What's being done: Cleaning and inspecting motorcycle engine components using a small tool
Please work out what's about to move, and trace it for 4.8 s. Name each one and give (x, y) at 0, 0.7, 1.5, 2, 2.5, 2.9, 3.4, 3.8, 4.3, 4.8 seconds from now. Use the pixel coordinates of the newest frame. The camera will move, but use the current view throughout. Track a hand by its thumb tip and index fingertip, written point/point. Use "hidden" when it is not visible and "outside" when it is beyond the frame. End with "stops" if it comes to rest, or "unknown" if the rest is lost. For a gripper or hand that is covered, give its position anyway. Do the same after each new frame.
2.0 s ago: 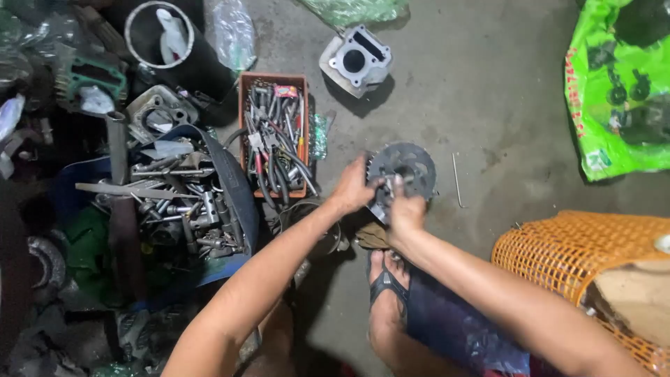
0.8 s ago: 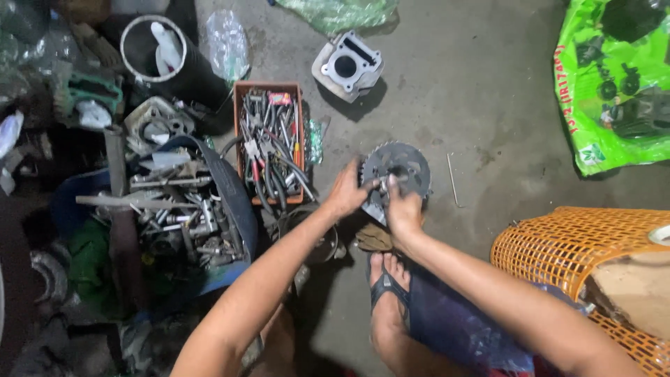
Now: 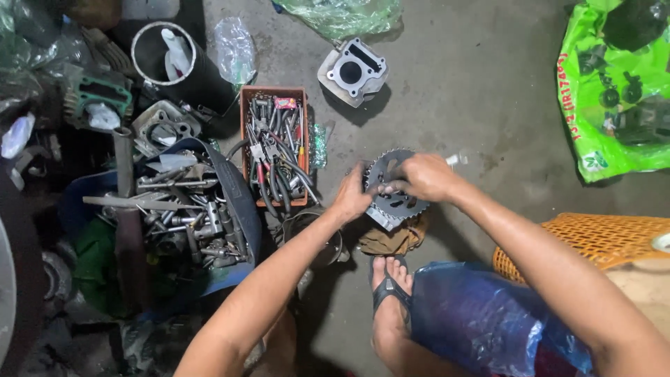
silver combination wrench: (422, 173) (418, 192) (418, 189) (418, 190) (418, 189) (418, 192) (419, 190) (417, 191) (409, 195) (407, 190)
left hand: (383, 187)/(370, 168) (381, 187)/(368, 165) (377, 187)/(368, 163) (375, 188)/(366, 165) (374, 192)/(363, 167) stops
right hand: (387, 187)/(395, 182) (390, 200)/(389, 182) (393, 186)/(397, 186) (391, 193)/(396, 190) (390, 194)/(396, 186) (384, 198)/(393, 185) (384, 203)/(392, 186) stops

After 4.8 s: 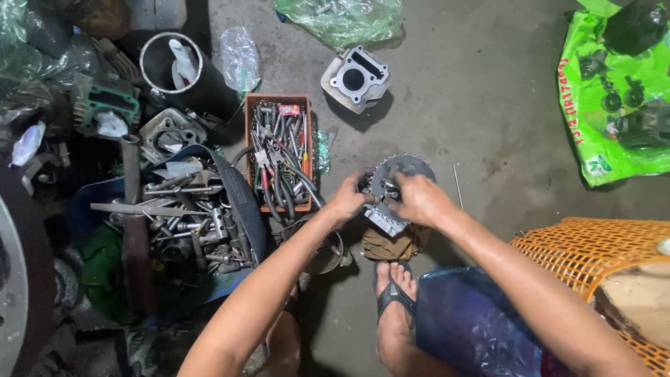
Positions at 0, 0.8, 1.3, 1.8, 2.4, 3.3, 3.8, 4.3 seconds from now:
silver combination wrench: (410, 196) (410, 196) (419, 200) (441, 185) (414, 153) (398, 157) (422, 190) (397, 220)
left hand: (376, 201)/(368, 176) (376, 200)/(368, 174) (379, 201)/(370, 174) (389, 213)/(374, 174) (398, 230)/(376, 163) (394, 243)/(374, 175) (396, 241)/(373, 163) (396, 239)/(375, 161)
right hand: (386, 210)/(395, 182) (384, 205)/(393, 188) (388, 198)/(396, 194) (409, 181)/(413, 178) (408, 187)/(404, 182) (383, 186)/(381, 180) (433, 194)/(431, 187) (398, 222)/(396, 227)

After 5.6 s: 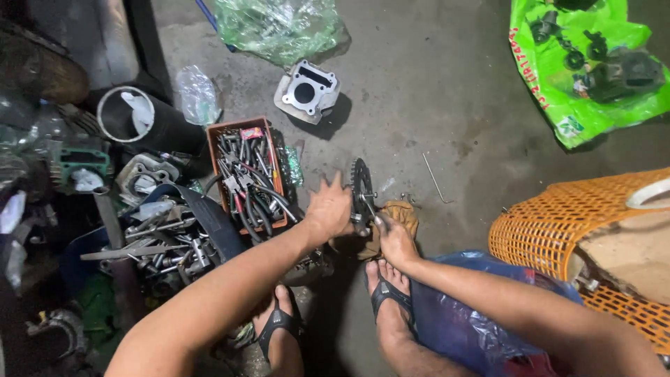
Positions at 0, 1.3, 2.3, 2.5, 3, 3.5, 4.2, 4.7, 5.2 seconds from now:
silver combination wrench: (376, 218) (369, 235) (372, 174) (389, 155) (384, 217) (368, 223) (367, 175) (392, 174) (363, 231)
left hand: (349, 233)/(345, 195) (354, 234)/(353, 201) (354, 242)/(354, 204) (353, 236)/(352, 200) (349, 218)/(340, 202) (345, 215)/(341, 199) (349, 233)/(348, 202) (349, 228)/(350, 197) (343, 210)/(342, 192)
right hand: (377, 219)/(373, 216) (365, 264)/(368, 248) (369, 158)/(372, 165) (384, 138)/(390, 153) (371, 217)/(371, 204) (362, 228)/(361, 219) (364, 144)/(367, 151) (385, 156)/(387, 172) (359, 231)/(360, 221)

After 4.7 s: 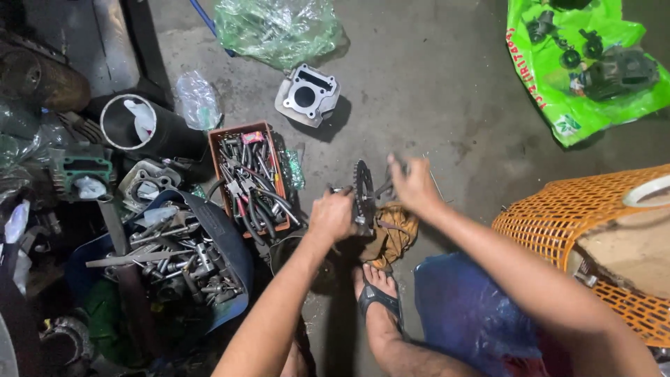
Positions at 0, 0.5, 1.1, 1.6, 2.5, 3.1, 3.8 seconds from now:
cylinder head with toothed sprocket: (358, 203) (356, 198) (350, 210) (353, 210) (351, 193) (353, 194) (358, 219)
silver combination wrench: (396, 176) (367, 233) (361, 169) (379, 149) (366, 224) (366, 215) (343, 193)
left hand: (353, 230)/(353, 199) (347, 213)/(346, 194) (353, 231)/(352, 202) (355, 241)/(353, 206) (348, 219)/(339, 194) (352, 221)/(339, 199) (360, 221)/(345, 218)
right hand: (388, 158)/(391, 174) (363, 233)/(364, 223) (346, 155)/(352, 169) (376, 119)/(383, 134) (353, 220)/(356, 203) (364, 239)/(368, 225) (334, 197)/(339, 183)

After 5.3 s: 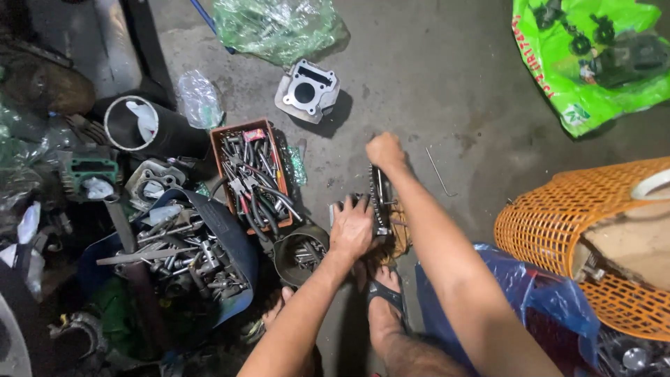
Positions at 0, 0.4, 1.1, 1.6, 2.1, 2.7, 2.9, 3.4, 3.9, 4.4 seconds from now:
cylinder head with toothed sprocket: (366, 212) (368, 204) (364, 196) (367, 213) (369, 206) (362, 195) (362, 196) (363, 193) (365, 201) (374, 215)
silver combination wrench: (380, 176) (415, 166) (384, 220) (370, 167) (396, 156) (384, 216) (383, 217) (363, 205) (362, 157) (373, 167)
left hand: (377, 242)/(370, 207) (371, 233)/(369, 200) (370, 223)/(358, 197) (378, 233)/(370, 204) (377, 235)/(370, 205) (366, 215)/(354, 195) (368, 216)/(355, 193) (364, 215)/(360, 200) (373, 224)/(360, 203) (381, 234)/(368, 205)
right hand: (376, 143)/(378, 149) (406, 145)/(404, 168) (378, 225)/(380, 216) (361, 160)/(372, 169) (389, 120)/(394, 144) (378, 222)/(377, 209) (377, 225)/(377, 210) (359, 201)/(366, 203) (356, 146)/(360, 152) (366, 160)/(370, 165)

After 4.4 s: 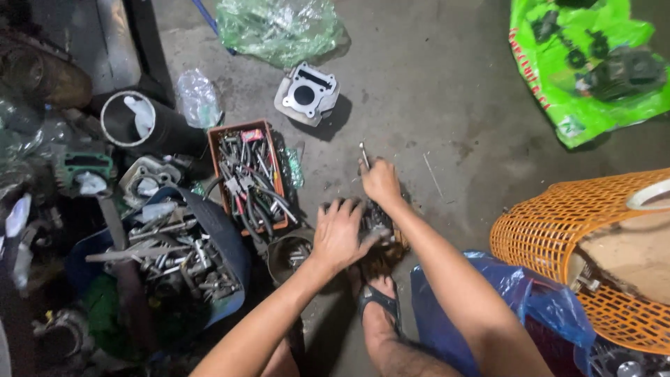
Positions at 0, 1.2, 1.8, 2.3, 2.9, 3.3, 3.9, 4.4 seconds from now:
cylinder head with toothed sprocket: (368, 218) (362, 225) (362, 225) (372, 212) (358, 204) (359, 203) (358, 195) (358, 193)
silver combination wrench: (370, 170) (365, 164) (369, 168) (376, 168) (374, 168) (374, 167) (402, 188) (369, 214)
left hand: (375, 237)/(363, 207) (368, 372)/(362, 369) (366, 297)/(364, 277) (384, 238)/(364, 189) (358, 235)/(362, 195) (352, 230)/(360, 202) (354, 220)/(353, 199) (360, 222)/(347, 203)
right hand: (362, 162)/(367, 167) (357, 158)/(358, 166) (356, 160)/(364, 174) (367, 168)/(374, 166) (364, 158)/(369, 158) (370, 148)/(376, 154) (393, 177)/(402, 171) (362, 235)/(363, 222)

